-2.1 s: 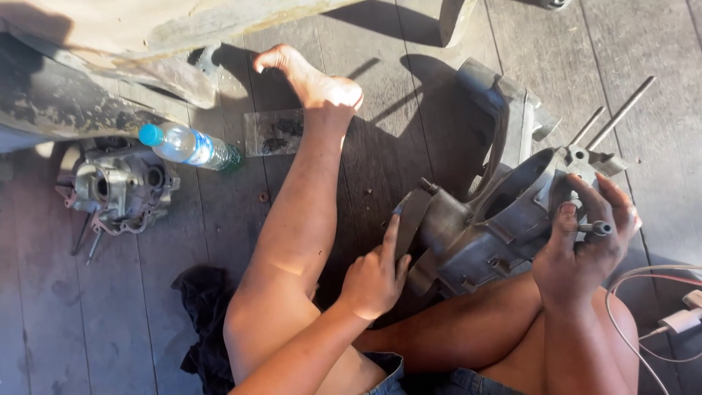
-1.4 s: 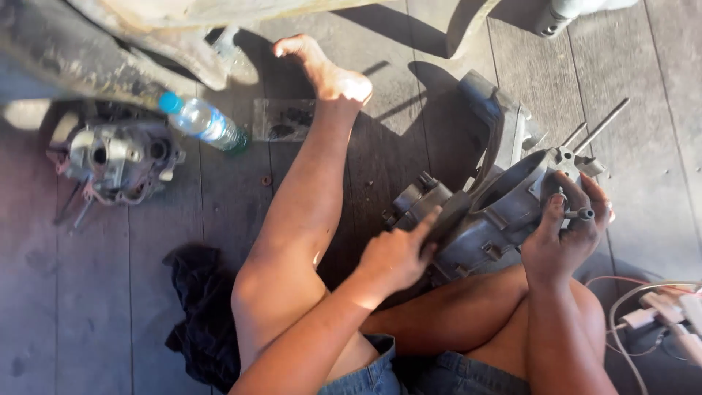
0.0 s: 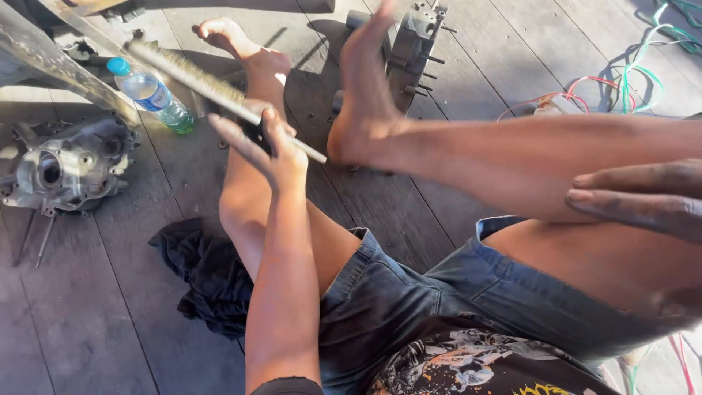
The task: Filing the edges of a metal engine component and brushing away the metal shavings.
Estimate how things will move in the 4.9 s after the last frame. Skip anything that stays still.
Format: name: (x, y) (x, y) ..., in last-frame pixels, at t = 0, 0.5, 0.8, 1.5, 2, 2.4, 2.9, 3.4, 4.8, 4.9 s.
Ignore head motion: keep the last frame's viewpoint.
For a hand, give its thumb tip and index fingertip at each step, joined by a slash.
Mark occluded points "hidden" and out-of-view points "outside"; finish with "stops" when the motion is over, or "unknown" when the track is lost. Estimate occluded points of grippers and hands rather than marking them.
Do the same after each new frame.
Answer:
grey metal engine crankcase with long arm: (410, 55) (410, 55) (410, 55) (410, 55) outside outside (387, 11) (386, 33) (388, 23) (392, 24)
long flat wire brush: (225, 101) (293, 99) (301, 90) (316, 110) (317, 120) (327, 121) (325, 117) (332, 105) (363, 99) (364, 102)
left hand: (269, 109)/(208, 106) (317, 118)/(281, 91) (321, 112)/(292, 78) (331, 123)/(309, 96) (329, 130)/(312, 109) (339, 132)/(322, 116) (332, 112)/(315, 115) (343, 116)/(325, 107) (364, 107)/(359, 113) (365, 105)/(363, 118)

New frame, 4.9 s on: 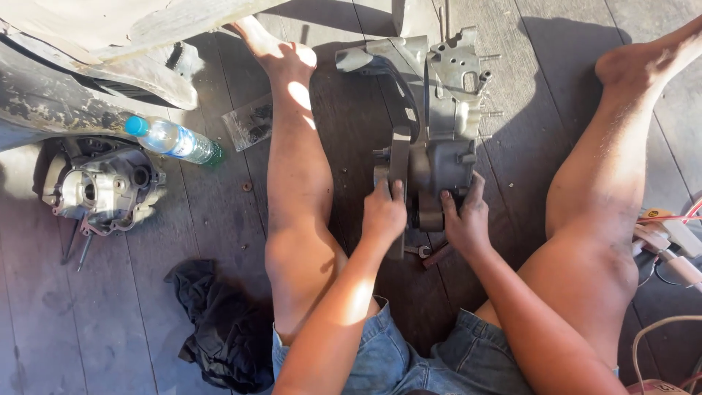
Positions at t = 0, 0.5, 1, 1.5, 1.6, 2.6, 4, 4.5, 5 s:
grey metal engine crankcase with long arm: (439, 134) (434, 141) (440, 147) (444, 147) (444, 147) (441, 159) (480, 150) (479, 164) (476, 164)
long flat wire brush: (398, 181) (413, 216) (400, 225) (409, 211) (427, 203) (452, 203) (496, 182) (509, 209) (519, 229)
left hand: (397, 190)/(395, 196) (410, 218)/(407, 231) (397, 231)/(399, 243) (422, 234)/(420, 249) (393, 206)/(392, 210) (404, 188)/(385, 185) (474, 212)/(437, 140) (449, 216)/(431, 144) (452, 217)/(435, 147)
right hand: (441, 192)/(464, 169) (441, 197)/(461, 182) (441, 203)/(462, 186) (419, 269)/(421, 220) (430, 257)/(433, 210) (418, 261)/(461, 205) (494, 220)/(499, 177) (522, 250)/(523, 211) (528, 276)/(533, 236)

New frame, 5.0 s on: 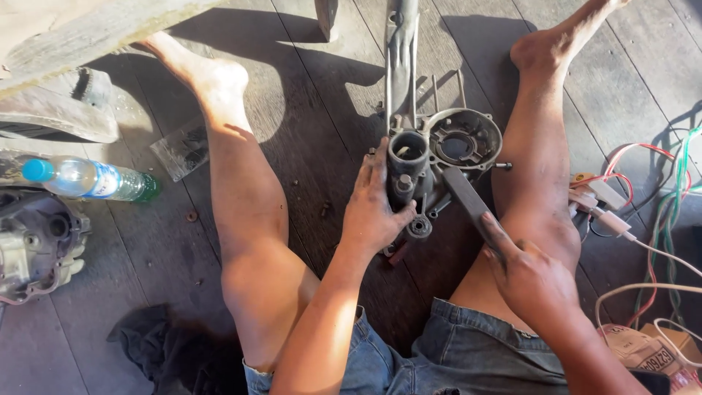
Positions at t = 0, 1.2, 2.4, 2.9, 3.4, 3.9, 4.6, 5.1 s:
grey metal engine crankcase with long arm: (426, 154) (413, 144) (414, 148) (411, 147) (421, 145) (417, 150) (419, 152) (413, 152)
long flat wire brush: (475, 211) (429, 159) (418, 177) (413, 184) (409, 196) (402, 191) (399, 192) (401, 201)
left hand: (410, 209)/(382, 142) (388, 183)/(360, 147) (375, 202)/(366, 163) (391, 171)/(369, 157) (381, 177)/(376, 158) (377, 197)/(364, 170) (382, 191)/(367, 179) (371, 214)/(359, 193)
right hand: (490, 255)/(488, 216) (435, 192)/(434, 158) (404, 224)/(420, 179) (397, 233)/(412, 188) (404, 242)/(412, 201) (430, 228)/(427, 190) (432, 233)/(413, 184) (427, 243)/(434, 197)

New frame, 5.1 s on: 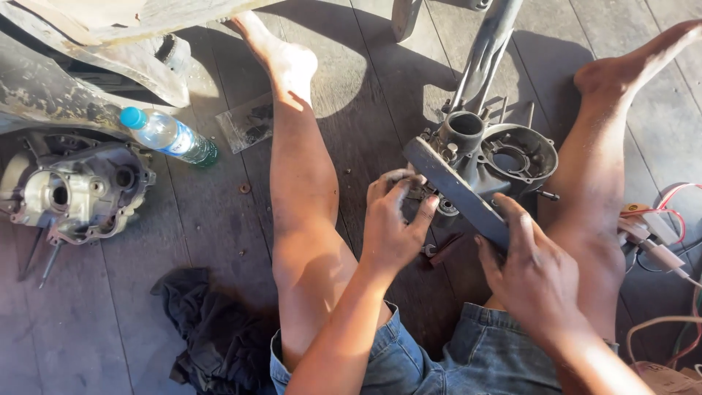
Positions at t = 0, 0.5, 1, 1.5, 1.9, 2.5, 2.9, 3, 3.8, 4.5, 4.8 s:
long flat wire brush: (463, 195) (408, 199) (484, 216) (508, 185) (491, 178) (479, 194) (466, 200) (466, 202) (458, 203) (461, 206) (465, 212)
left hand: (434, 203)/(423, 184) (422, 240)/(398, 201) (447, 239)/(426, 224) (419, 206)/(400, 190) (427, 206)/(411, 153) (417, 193)/(411, 154) (420, 194)/(411, 153) (419, 197)/(411, 155) (421, 199)/(409, 153) (425, 194)/(416, 146) (426, 193)/(417, 146)
right hand: (483, 238)/(498, 194) (441, 263)/(431, 216) (504, 258)/(506, 220) (501, 212)/(515, 184) (473, 212)/(497, 182) (467, 235)/(490, 198) (441, 243)/(470, 202) (436, 243)/(470, 198) (438, 243)/(465, 195) (445, 244)/(472, 199) (452, 241)/(475, 195)

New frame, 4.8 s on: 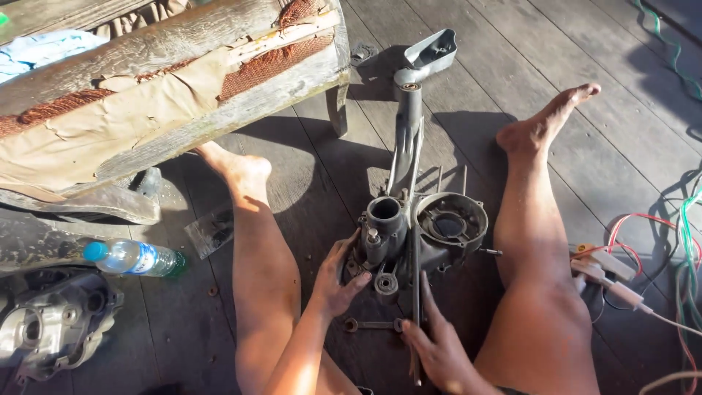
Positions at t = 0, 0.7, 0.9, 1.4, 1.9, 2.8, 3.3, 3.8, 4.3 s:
long flat wire brush: (416, 287) (422, 258) (422, 275) (419, 256) (423, 291) (416, 274) (411, 287) (420, 267) (418, 256)
left hand: (371, 278)/(360, 232) (382, 274)/(363, 238) (383, 273)/(362, 235) (383, 276)/(360, 242) (387, 277)/(366, 241) (351, 186)/(349, 190) (347, 249)/(345, 233) (376, 193)/(380, 195) (335, 246)/(326, 258)
right hand: (408, 320)/(423, 269) (414, 301)/(428, 247) (418, 315)/(430, 257) (410, 299)/(426, 248) (413, 305)/(431, 252) (410, 317)/(422, 262) (394, 327)/(412, 273) (404, 306)/(422, 256) (407, 299)/(426, 249)

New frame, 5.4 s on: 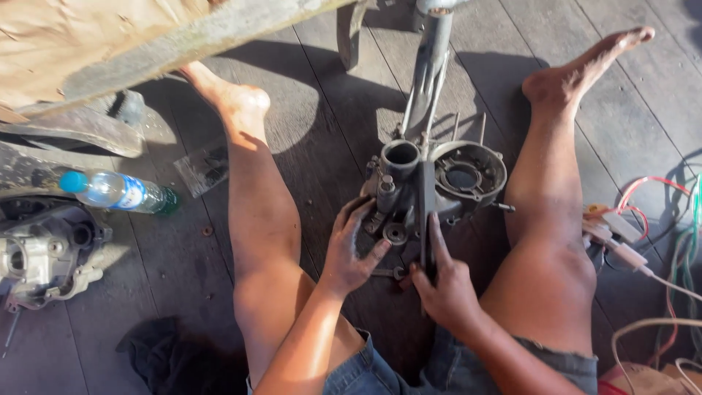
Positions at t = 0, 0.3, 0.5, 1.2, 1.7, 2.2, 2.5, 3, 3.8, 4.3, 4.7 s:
long flat wire brush: (427, 222) (420, 228) (421, 229) (430, 216) (447, 214) (438, 224) (444, 218) (440, 208) (447, 223) (442, 210) (440, 196)
left hand: (390, 242)/(375, 203) (388, 242)/(373, 201) (388, 242)/(374, 202) (400, 254)/(363, 193) (398, 257)/(366, 193) (402, 261)/(362, 191) (399, 253)/(358, 193) (400, 256)/(355, 196) (402, 257)/(358, 199) (401, 256)/(356, 200) (402, 256)/(354, 204)
right hand: (417, 278)/(435, 221) (425, 288)/(430, 232) (422, 281)/(435, 227) (411, 268)/(436, 217) (444, 264)/(449, 214) (435, 274)/(442, 220) (438, 265)/(446, 215) (431, 259)/(440, 203) (444, 272)/(448, 215) (434, 260)/(442, 203) (432, 255)/(449, 195)

